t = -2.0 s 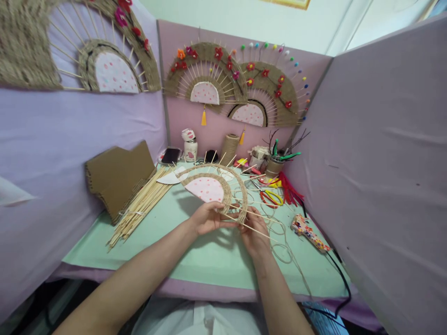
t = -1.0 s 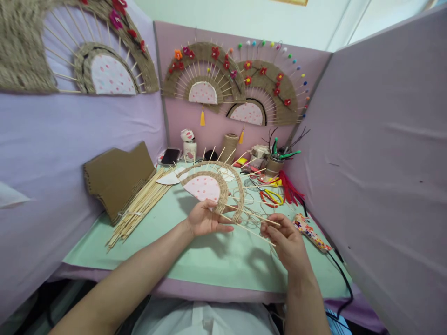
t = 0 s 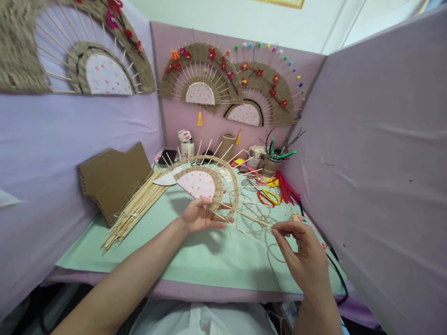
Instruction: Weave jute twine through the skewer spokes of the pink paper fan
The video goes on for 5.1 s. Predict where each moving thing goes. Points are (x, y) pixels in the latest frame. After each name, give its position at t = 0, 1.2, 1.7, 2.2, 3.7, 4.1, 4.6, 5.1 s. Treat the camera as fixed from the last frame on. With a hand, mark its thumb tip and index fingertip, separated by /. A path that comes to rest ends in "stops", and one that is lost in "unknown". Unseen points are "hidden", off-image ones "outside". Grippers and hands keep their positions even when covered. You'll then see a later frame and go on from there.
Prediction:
pink paper fan with skewer spokes: (205, 181) (216, 193) (200, 186) (199, 187) (193, 178) (202, 181) (197, 175) (195, 179)
loose jute twine strand: (264, 225) (277, 237) (273, 235) (273, 237) (279, 232) (271, 238) (269, 218) (271, 221)
left hand: (212, 203)/(227, 196) (218, 218)/(237, 213) (216, 204)/(230, 203) (221, 208)/(232, 205) (185, 203)/(197, 191) (198, 209)/(212, 198) (197, 201)/(211, 194) (197, 205)/(209, 198)
right hand: (276, 234)/(281, 228) (243, 215)/(246, 214) (241, 223)/(241, 222) (239, 220)/(237, 219) outside/(433, 206) (262, 206)/(258, 193) (233, 200)/(232, 208) (234, 202)/(233, 208)

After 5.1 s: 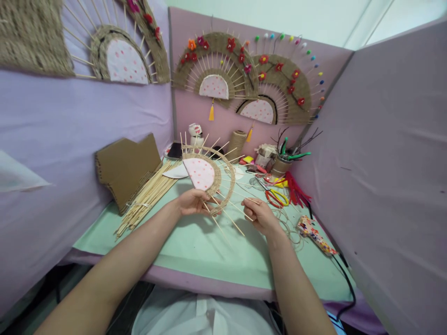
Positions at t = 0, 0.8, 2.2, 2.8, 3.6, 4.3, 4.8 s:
pink paper fan with skewer spokes: (207, 173) (201, 169) (210, 185) (213, 185) (217, 181) (207, 179) (209, 183)
left hand: (208, 200)/(220, 194) (206, 197)/(215, 191) (207, 189)/(225, 195) (207, 196)/(212, 192) (209, 182)/(208, 172) (203, 179)/(199, 172) (204, 182)/(202, 177)
right hand: (245, 199)/(243, 205) (251, 200)/(249, 204) (251, 197)/(248, 199) (249, 199)/(247, 201) (248, 199)/(247, 201) (251, 202)/(247, 204) (260, 194)/(257, 197)

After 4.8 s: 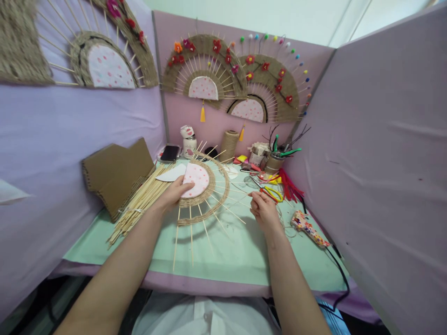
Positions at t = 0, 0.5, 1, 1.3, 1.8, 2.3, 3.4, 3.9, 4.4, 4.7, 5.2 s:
pink paper fan with skewer spokes: (202, 184) (202, 182) (207, 188) (205, 187) (199, 186) (199, 188) (212, 200) (198, 186) (197, 189) (195, 188) (196, 193)
loose jute twine strand: (279, 221) (280, 220) (280, 222) (280, 222) (280, 222) (279, 223) (279, 222) (277, 219) (275, 220) (276, 216) (262, 213)
left hand: (196, 184)/(194, 179) (194, 183)/(196, 177) (199, 190)/(201, 181) (196, 188)/(198, 178) (191, 188)/(193, 176) (191, 189)/(193, 177) (202, 203)/(209, 188) (191, 181)/(194, 173) (194, 186)/(196, 181) (194, 186)/(195, 182) (195, 190)/(197, 185)
right hand: (252, 192)/(250, 195) (250, 193)/(247, 196) (247, 195)/(245, 197) (249, 194)/(246, 197) (251, 194)/(250, 198) (252, 195)/(251, 198) (247, 196)/(246, 197) (230, 175)/(229, 178) (238, 178)/(239, 182) (248, 175)/(247, 177) (253, 174)/(253, 177)

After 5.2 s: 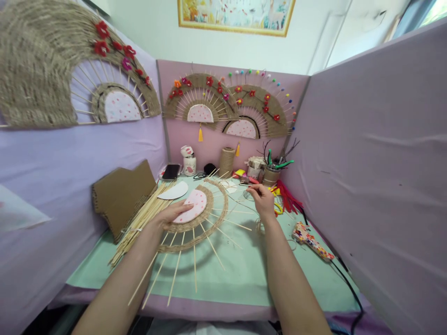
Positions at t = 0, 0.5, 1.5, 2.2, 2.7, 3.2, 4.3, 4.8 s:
pink paper fan with skewer spokes: (196, 209) (199, 212) (203, 215) (206, 220) (211, 226) (212, 224) (211, 235) (204, 243)
loose jute twine strand: (261, 227) (263, 228) (259, 230) (260, 225) (262, 230) hidden (272, 232) (269, 231)
left hand: (195, 207)/(197, 202) (195, 209)/(198, 203) (199, 211)/(204, 205) (202, 215)/(207, 209) (206, 223)/(213, 216) (205, 219)/(212, 212) (206, 212)/(209, 213) (213, 197)/(219, 197)
right hand: (249, 188)/(250, 191) (251, 191)/(253, 195) (244, 194)/(247, 196) (263, 186)/(266, 184) (261, 186)/(263, 185) unknown

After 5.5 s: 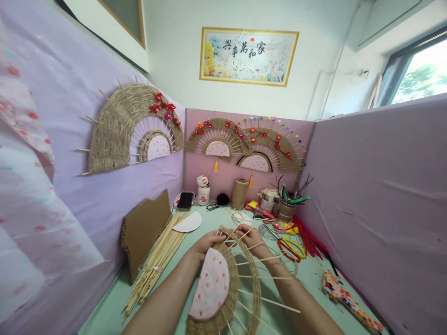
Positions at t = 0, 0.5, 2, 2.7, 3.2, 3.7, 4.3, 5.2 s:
pink paper fan with skewer spokes: (221, 289) (216, 283) (215, 293) (219, 295) (221, 295) (224, 300) (225, 303) (229, 305)
loose jute twine strand: (286, 265) (279, 282) (276, 282) (277, 283) (277, 278) (276, 277) (281, 281) (262, 274)
left hand: (226, 238)/(233, 231) (218, 229)/(224, 218) (220, 237)/(225, 224) (224, 230)/(233, 223) (225, 225)/(233, 226) (228, 230)/(234, 230) (230, 230)/(237, 229) (233, 230)/(234, 231)
right hand: (235, 232)/(235, 235) (228, 220)/(229, 223) (234, 199)/(238, 200) (222, 211)/(227, 213) (223, 213)/(227, 213) (235, 204)/(237, 204) (245, 221)/(243, 222) (250, 241)/(248, 241)

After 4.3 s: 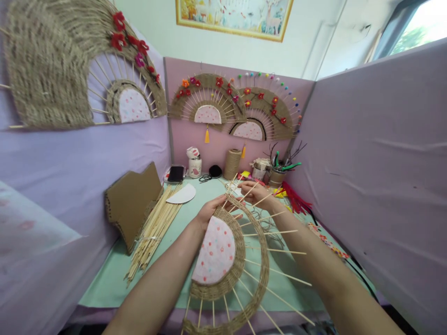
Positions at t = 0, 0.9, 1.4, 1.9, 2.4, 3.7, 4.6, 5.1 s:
pink paper fan with skewer spokes: (226, 258) (229, 259) (226, 262) (224, 261) (225, 262) (222, 256) (225, 263) (217, 251)
loose jute twine strand: (275, 234) (257, 231) (256, 233) (262, 232) (263, 230) (273, 247) (267, 240) (262, 235)
left hand: (226, 196)/(233, 195) (229, 196)/(229, 197) (228, 198)/(228, 202) (226, 196)/(229, 199) (228, 200)/(230, 203) (220, 195)/(223, 197) (229, 210)/(234, 210) (218, 203)/(224, 196)
right hand: (241, 187)/(238, 188) (245, 205)/(243, 205) (244, 207)/(242, 208) (255, 203)/(258, 208) (257, 190)/(258, 188) (244, 226)/(242, 226) (243, 212)/(238, 211) (246, 205)/(243, 206)

